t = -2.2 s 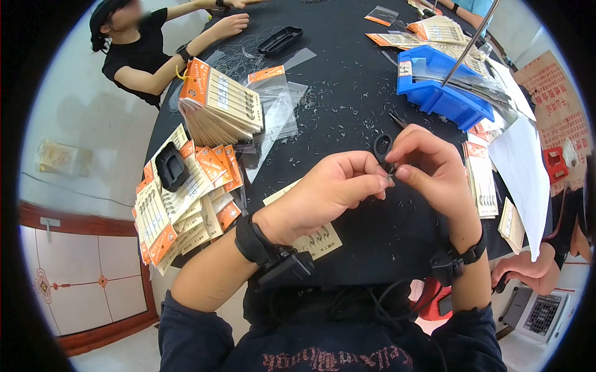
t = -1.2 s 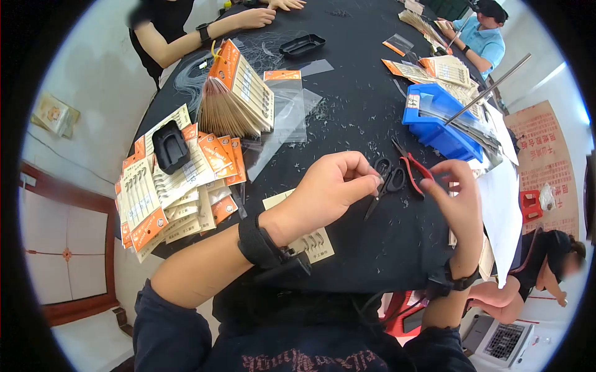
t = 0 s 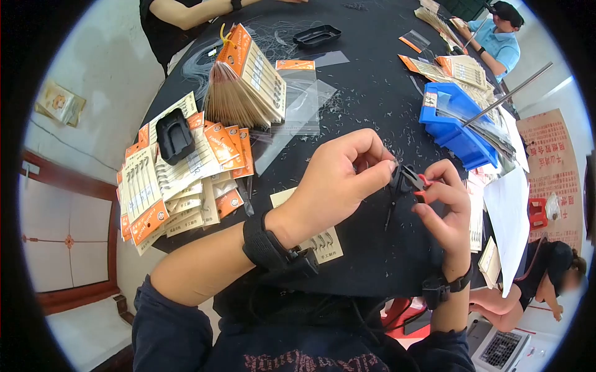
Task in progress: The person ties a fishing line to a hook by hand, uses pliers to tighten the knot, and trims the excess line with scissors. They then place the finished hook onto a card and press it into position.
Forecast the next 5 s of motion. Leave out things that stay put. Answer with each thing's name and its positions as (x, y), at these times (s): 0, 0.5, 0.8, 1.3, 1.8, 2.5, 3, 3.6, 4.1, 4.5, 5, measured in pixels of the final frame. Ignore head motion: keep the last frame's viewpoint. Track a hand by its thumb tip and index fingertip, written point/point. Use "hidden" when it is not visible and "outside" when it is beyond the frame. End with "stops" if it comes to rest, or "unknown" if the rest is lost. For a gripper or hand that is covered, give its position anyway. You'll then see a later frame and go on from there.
red-handled pliers: (419, 182) (416, 181) (414, 181) (412, 188) (415, 202) (429, 195) (444, 162) (445, 169) (456, 176) (461, 167) (461, 167)
fishing hook with line: (396, 164) (396, 166) (393, 165) (390, 169) (394, 176) (409, 166) (394, 153) (397, 154) (404, 166) (410, 192) (414, 195)
left hand: (389, 167)/(379, 172) (392, 173)/(384, 175) (390, 171)/(385, 173) (389, 175)/(378, 177) (391, 185)/(382, 186) (395, 168)/(392, 170) (388, 154)/(386, 158) (393, 153)/(388, 161) (399, 166)/(396, 171) (412, 193)/(410, 192) (408, 188)/(405, 188)
right hand: (416, 212)/(427, 205) (414, 211)/(424, 204) (412, 206)/(422, 201) (422, 203)/(420, 213) (435, 189)/(452, 232) (450, 183)/(458, 232) (440, 176)/(438, 185) (435, 185)/(446, 190) (434, 180)/(445, 176) (396, 207)/(406, 196) (418, 205)/(423, 200)

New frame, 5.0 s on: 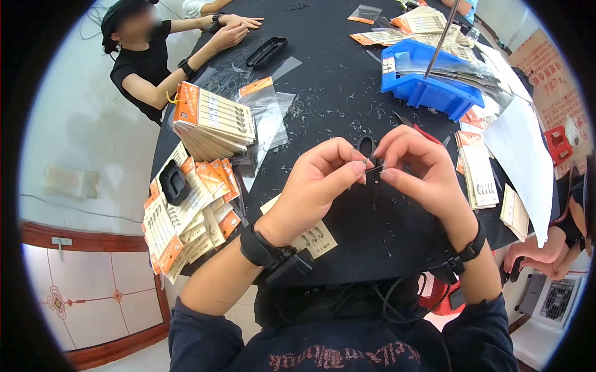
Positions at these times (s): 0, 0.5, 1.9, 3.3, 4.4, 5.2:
fishing hook with line: (374, 168) (378, 176) (377, 181) (380, 167) (374, 171) (371, 172)
left hand: (362, 164)/(362, 164) (370, 177)/(369, 179) (375, 185)/(373, 188) (367, 161)/(376, 158) (367, 174)/(368, 179) (365, 177)/(360, 182)
right hand: (384, 177)/(390, 170) (385, 179)/(392, 171) (381, 178)/(386, 170) (386, 161)/(389, 158) (378, 177)/(381, 159) (382, 175)/(383, 166)

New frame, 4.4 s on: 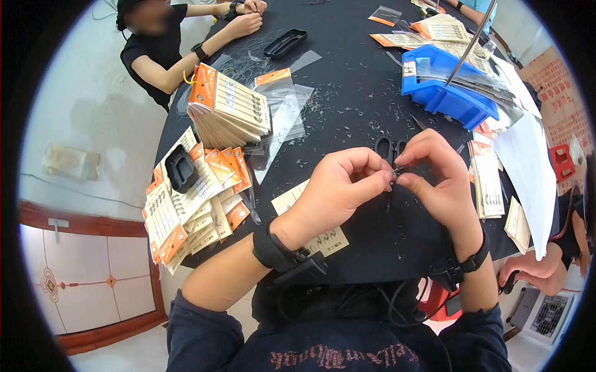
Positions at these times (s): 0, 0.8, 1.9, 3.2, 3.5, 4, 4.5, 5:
fishing hook with line: (395, 173) (391, 174) (403, 185) (401, 179) (396, 176) (394, 175) (394, 185) (393, 186)
left hand: (388, 175)/(388, 180) (384, 178)/(378, 182) (402, 191)/(404, 197) (397, 187)/(400, 195) (391, 181)/(393, 188) (387, 182)/(391, 186) (385, 189)/(384, 193) (384, 187)/(389, 195)
right hand: (398, 179)/(403, 161) (402, 178)/(405, 168) (405, 177)/(409, 176) (407, 179)/(412, 170) (406, 170)/(412, 164) (397, 179)/(401, 175) (401, 186)/(409, 186) (399, 190)/(401, 168)

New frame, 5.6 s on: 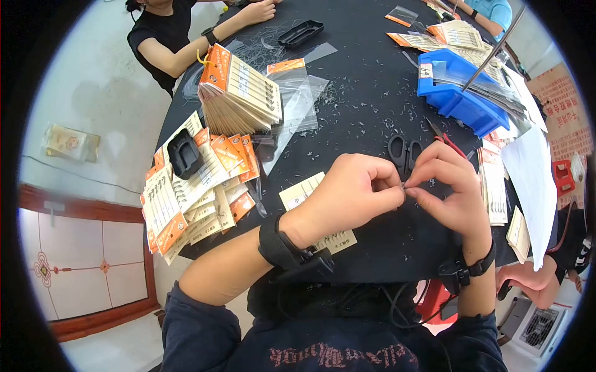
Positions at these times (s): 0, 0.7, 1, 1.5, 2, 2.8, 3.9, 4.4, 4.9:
fishing hook with line: (404, 188) (408, 187) (415, 190) (418, 194) (419, 196) (420, 190) (419, 191) (418, 193) (421, 202)
left hand: (397, 194)/(395, 200) (399, 193)/(399, 200) (410, 194)/(408, 204) (414, 196)/(411, 207) (417, 204)/(417, 215) (418, 193)/(422, 205) (414, 198)/(417, 210) (414, 200)/(416, 207) (417, 210)/(418, 221)
right hand: (415, 194)/(417, 185) (428, 180)/(424, 169) (419, 192)/(418, 182) (419, 192)/(422, 186) (422, 191)/(427, 186) (421, 185)/(433, 177) (424, 190)/(429, 181) (425, 189)/(426, 172) (421, 196)/(427, 192)

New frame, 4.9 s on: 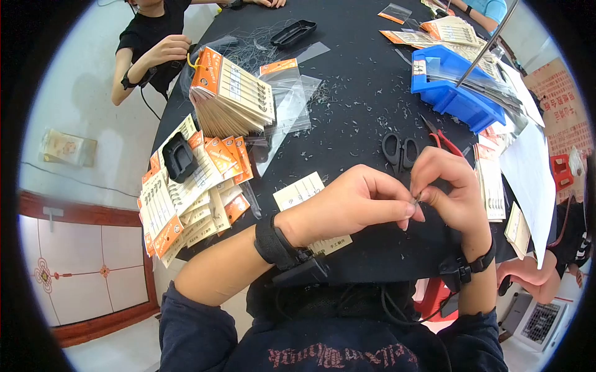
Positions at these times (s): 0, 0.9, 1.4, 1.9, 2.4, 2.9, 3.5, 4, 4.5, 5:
black scissors: (399, 158) (399, 158) (399, 158) (399, 158) (421, 164) (449, 138) (416, 152) (415, 151) (415, 152) (442, 153)
fishing hook with line: (415, 200) (409, 199) (407, 205) (396, 165) (378, 137) (373, 132) (371, 126) stops
left hand: (411, 208)/(412, 220) (407, 203)/(409, 216) (401, 212)/(404, 221) (389, 171)/(397, 182) (371, 142)/(382, 152) (370, 138)/(380, 149) (364, 136)/(372, 138) stops
right hand: (415, 194)/(421, 190) (411, 210)/(410, 189) (409, 211)/(417, 203) (425, 152)/(398, 143) (432, 179)/(438, 166) (438, 163)/(431, 135) (420, 174)/(434, 161) (419, 175)/(433, 162) (421, 173)/(432, 161) (427, 164)/(439, 153)

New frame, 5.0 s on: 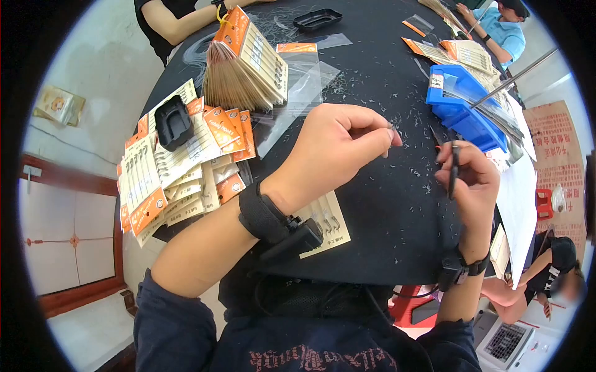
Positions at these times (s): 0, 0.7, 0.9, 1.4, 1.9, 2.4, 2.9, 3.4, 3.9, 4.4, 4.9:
black scissors: (454, 167) (436, 173) (432, 173) (431, 174) (431, 172) (462, 160) (435, 173) (431, 174) stops
fishing hook with line: (392, 128) (400, 143) (400, 144) (399, 145) (397, 143) (390, 141) (400, 149) stops
left hand: (387, 135)/(391, 142) (394, 148)/(402, 161) (394, 149)/(399, 164) (395, 150)/(399, 164) (392, 149)/(394, 162) (383, 149)/(387, 162) (390, 156)/(389, 161) stops
right hand: (438, 174)/(451, 166) (435, 199)/(453, 186) (437, 199)/(450, 188) (436, 199)/(446, 189) (438, 193)/(446, 186) (442, 178)/(442, 158) (434, 200)/(453, 181) (436, 199)/(451, 186) (434, 199)/(449, 189) (434, 198)/(446, 190) (438, 194)/(448, 187)

